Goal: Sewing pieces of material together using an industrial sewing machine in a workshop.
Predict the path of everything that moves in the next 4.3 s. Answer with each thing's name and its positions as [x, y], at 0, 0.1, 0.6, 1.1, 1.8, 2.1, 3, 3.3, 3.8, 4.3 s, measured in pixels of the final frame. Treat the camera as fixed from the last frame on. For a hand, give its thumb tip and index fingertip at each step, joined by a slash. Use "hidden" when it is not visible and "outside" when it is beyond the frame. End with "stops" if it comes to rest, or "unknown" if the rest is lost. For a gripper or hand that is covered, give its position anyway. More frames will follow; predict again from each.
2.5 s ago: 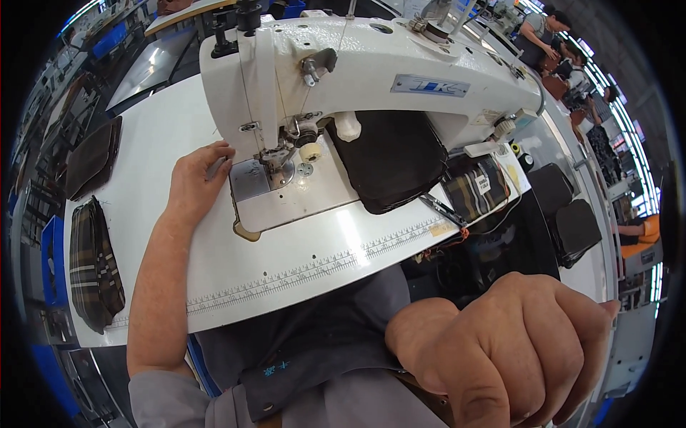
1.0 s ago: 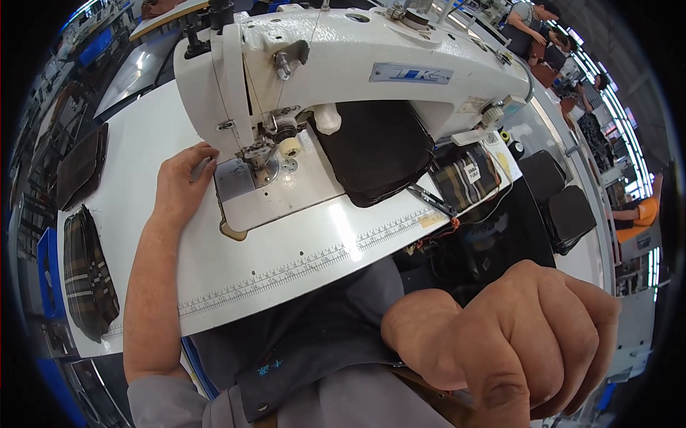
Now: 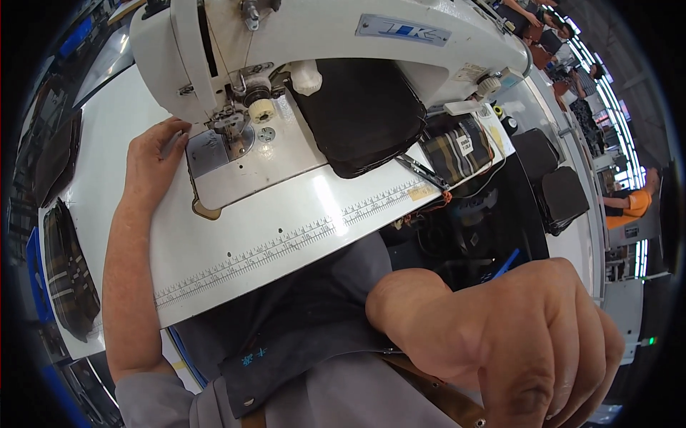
right hand: outside/[543, 421] outside outside outside outside/[509, 424] [520, 418]/[511, 421] [543, 421]/[504, 417] [506, 187]/[488, 180] [380, 146]/[407, 112] [375, 151]/[404, 110]

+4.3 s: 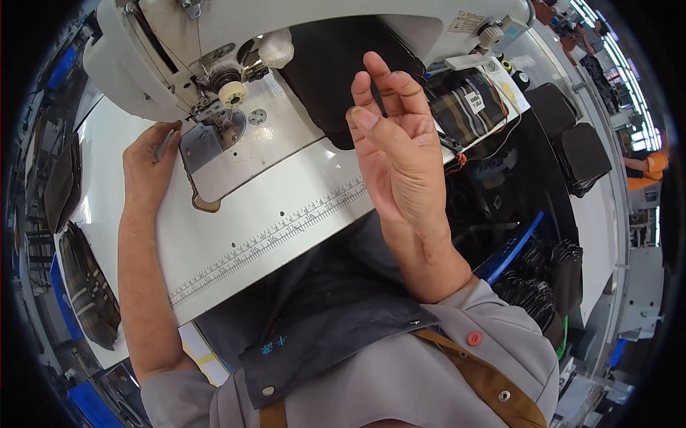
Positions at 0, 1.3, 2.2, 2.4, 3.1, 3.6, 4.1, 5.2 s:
dark brown leather panel: [337, 73] [337, 73] [337, 73] [337, 73] [337, 73] [337, 73] [337, 73] [355, 53]
left hand: [173, 136]/[175, 125] [173, 135]/[176, 124] [174, 135]/[176, 123] [173, 137]/[176, 124] [175, 135]/[177, 120] [174, 134]/[177, 120] [238, 172]/[234, 162] [339, 86]/[356, 70]
right hand: [360, 117]/[386, 68] [381, 134]/[398, 113] [370, 115]/[378, 97] [383, 118]/[378, 109] [476, 372]/[328, 402] [428, 375]/[369, 367] [352, 184]/[356, 191] [471, 134]/[417, 101]

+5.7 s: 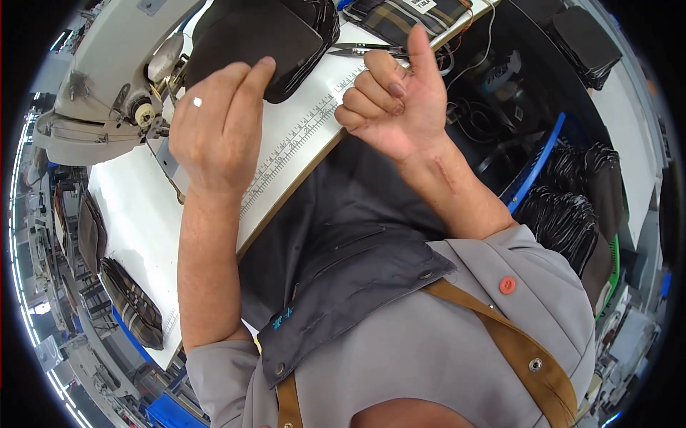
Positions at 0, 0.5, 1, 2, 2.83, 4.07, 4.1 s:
dark brown leather panel: [252, 45] [232, 200] [221, 218] [217, 220] [254, 182] [285, 189] [291, 189]
plaid fabric piece: [131, 304] [131, 304] [131, 304] [131, 304] [131, 304] [191, 258] [191, 256]
left hand: [247, 86]/[260, 63] [250, 255]/[256, 250] [274, 263]/[245, 226] [266, 229]/[177, 178] [184, 271]/[145, 265] [243, 249]/[204, 216] [242, 250]/[205, 213]
right hand: [416, 25]/[405, 93] [341, 60]/[358, 117] [347, 61]/[235, 98] [356, 162]/[241, 213] [263, 91]/[268, 102] [308, 105]/[308, 109] [313, 107]/[313, 110]

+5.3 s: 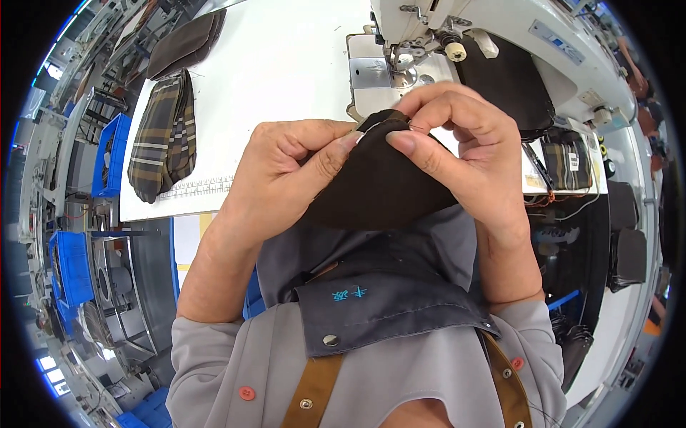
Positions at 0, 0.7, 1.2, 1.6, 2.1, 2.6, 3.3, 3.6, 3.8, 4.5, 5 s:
dark brown leather panel: [377, 184] [376, 181] [378, 182] [369, 179] [356, 159] [356, 140] [354, 135] [356, 120] [363, 123] [361, 115] [361, 117]
left hand: [354, 139]/[365, 140] [362, 141]/[360, 132] [362, 136]/[362, 129] [355, 121]/[351, 121] [369, 83]/[365, 84] [375, 72]/[366, 70] [371, 62]/[361, 54] [322, 44]/[320, 34] [358, 109]/[361, 82] [375, 171]/[394, 163] [378, 173]/[390, 167]
right hand: [394, 141]/[412, 136] [383, 151]/[406, 151] [383, 147]/[406, 148] [385, 140]/[403, 121] [407, 126]/[394, 110] [409, 107]/[395, 98] [406, 103]/[395, 94] [405, 98]/[398, 85] [416, 120]/[413, 105] [407, 200]/[407, 178] [410, 193]/[409, 178]

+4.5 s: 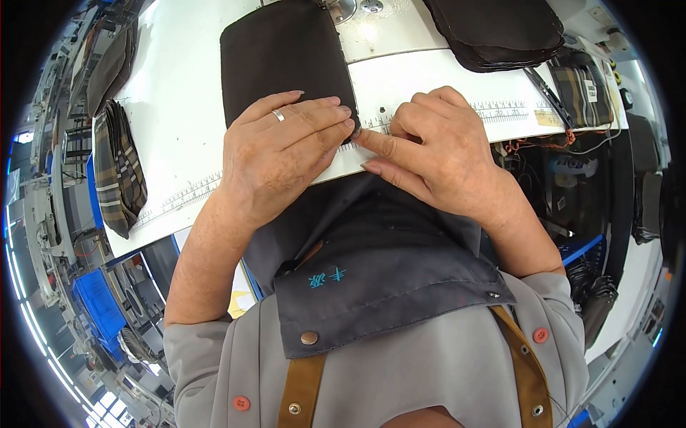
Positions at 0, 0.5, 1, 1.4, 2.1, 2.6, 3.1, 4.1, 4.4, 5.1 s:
dark brown leather panel: [287, 77] [287, 79] [288, 80] [287, 78] [287, 80] [286, 80] [284, 74] [275, 47] [269, 22] [267, 17]
left hand: [326, 139]/[347, 125] [331, 142]/[342, 131] [333, 152]/[339, 142] [329, 139]/[333, 134] [333, 148]/[338, 141] [327, 147]/[332, 139] [324, 132]/[324, 128] [320, 78]/[334, 43] [308, 66]/[324, 35] [282, 65]/[325, 46]
right hand: [377, 167]/[369, 140] [379, 158]/[372, 140] [378, 152]/[376, 134] [375, 148]/[367, 120] [375, 142]/[375, 123] [371, 138]/[368, 120] [364, 129]/[363, 115] [363, 91]/[358, 82] [347, 62]/[351, 57] [352, 51]/[351, 46]

